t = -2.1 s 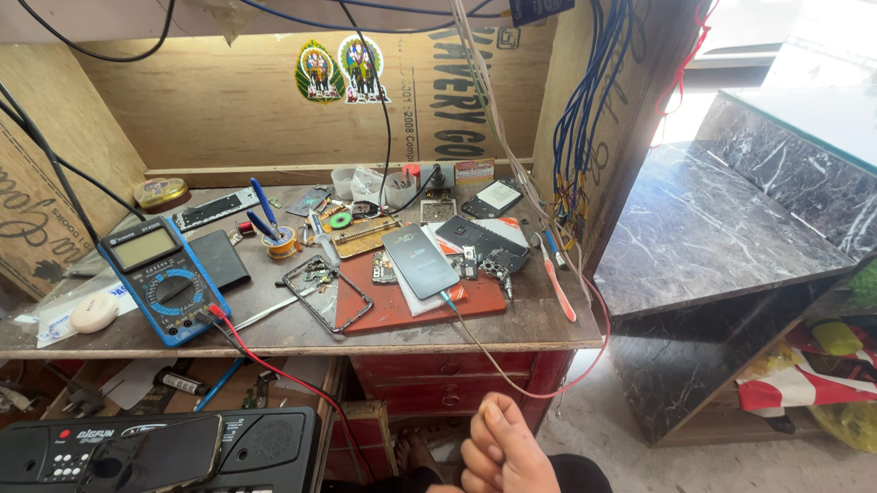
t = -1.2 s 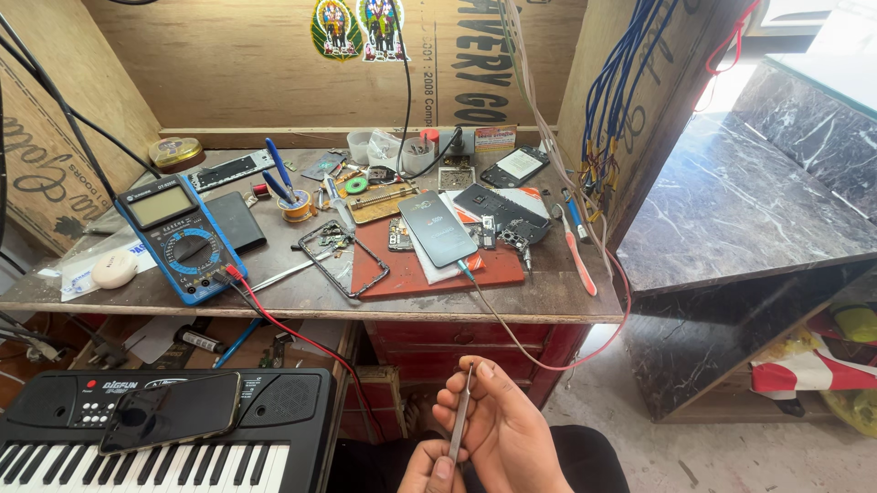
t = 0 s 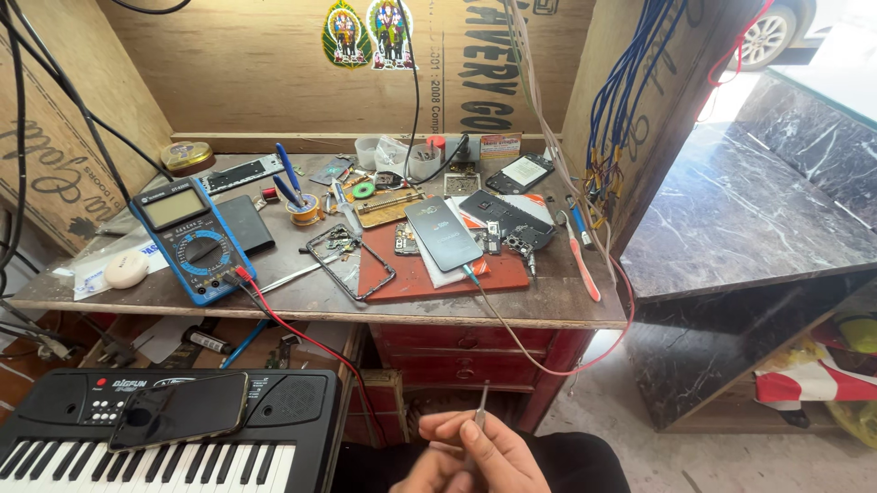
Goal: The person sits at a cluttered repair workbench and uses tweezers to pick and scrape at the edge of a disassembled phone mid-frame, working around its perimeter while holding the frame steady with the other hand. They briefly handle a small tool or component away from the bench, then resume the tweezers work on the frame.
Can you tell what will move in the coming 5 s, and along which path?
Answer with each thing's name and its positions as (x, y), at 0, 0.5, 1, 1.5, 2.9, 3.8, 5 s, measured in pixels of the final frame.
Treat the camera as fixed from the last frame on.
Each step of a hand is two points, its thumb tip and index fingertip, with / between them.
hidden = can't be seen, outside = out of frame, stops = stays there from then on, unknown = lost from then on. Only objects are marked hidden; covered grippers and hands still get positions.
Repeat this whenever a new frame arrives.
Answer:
silver metal tweezers: (477, 430) (456, 447) (447, 472) (450, 463) (480, 348) (468, 322) (466, 322)
left hand: (454, 455)/(454, 462) (435, 439)/(441, 422) (419, 466)/(422, 456) (383, 449)/(364, 461) (385, 302)/(383, 288) (401, 307)/(399, 297) (416, 312)/(406, 298)
right hand: (478, 422)/(446, 421) (457, 456)/(427, 456) (447, 486)/(451, 475) (495, 476)/(493, 460) (461, 341)/(449, 320) (438, 310)/(441, 297) (438, 304)/(442, 296)

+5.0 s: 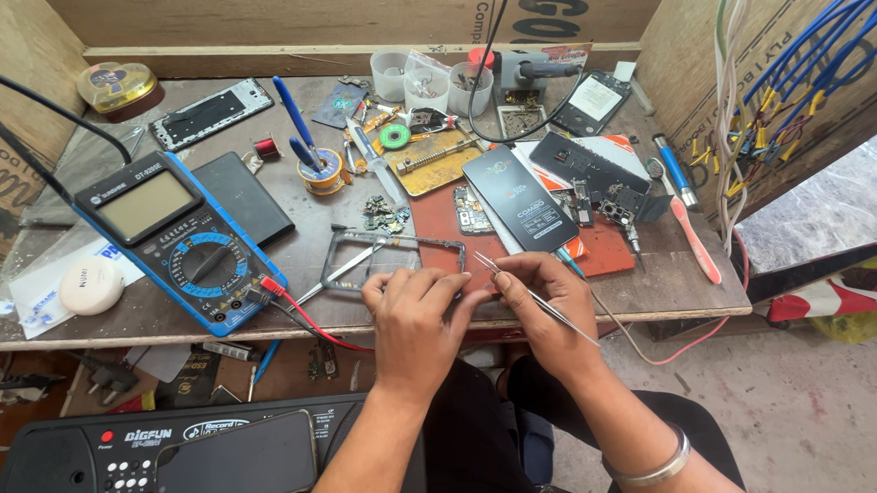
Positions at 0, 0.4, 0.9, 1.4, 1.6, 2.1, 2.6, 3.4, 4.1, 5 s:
silver metal tweezers: (537, 299) (539, 296) (529, 307) (522, 288) (519, 286) (514, 288) (530, 294) (518, 288) (529, 287) (521, 292)
left hand: (482, 295)/(467, 278) (473, 299)/(475, 284) (471, 298)/(472, 289) (468, 297)/(473, 294) (468, 298)/(472, 295) (466, 298)/(470, 298) (462, 304)/(461, 290) stops
right hand: (502, 279)/(501, 266) (501, 274)/(500, 267) (491, 281)/(492, 266) (482, 264)/(483, 258) (478, 261)/(481, 256) (481, 260)/(482, 252) (489, 266)/(491, 264) (476, 266)/(478, 265) (482, 267)/(483, 264) (475, 269)/(476, 268)

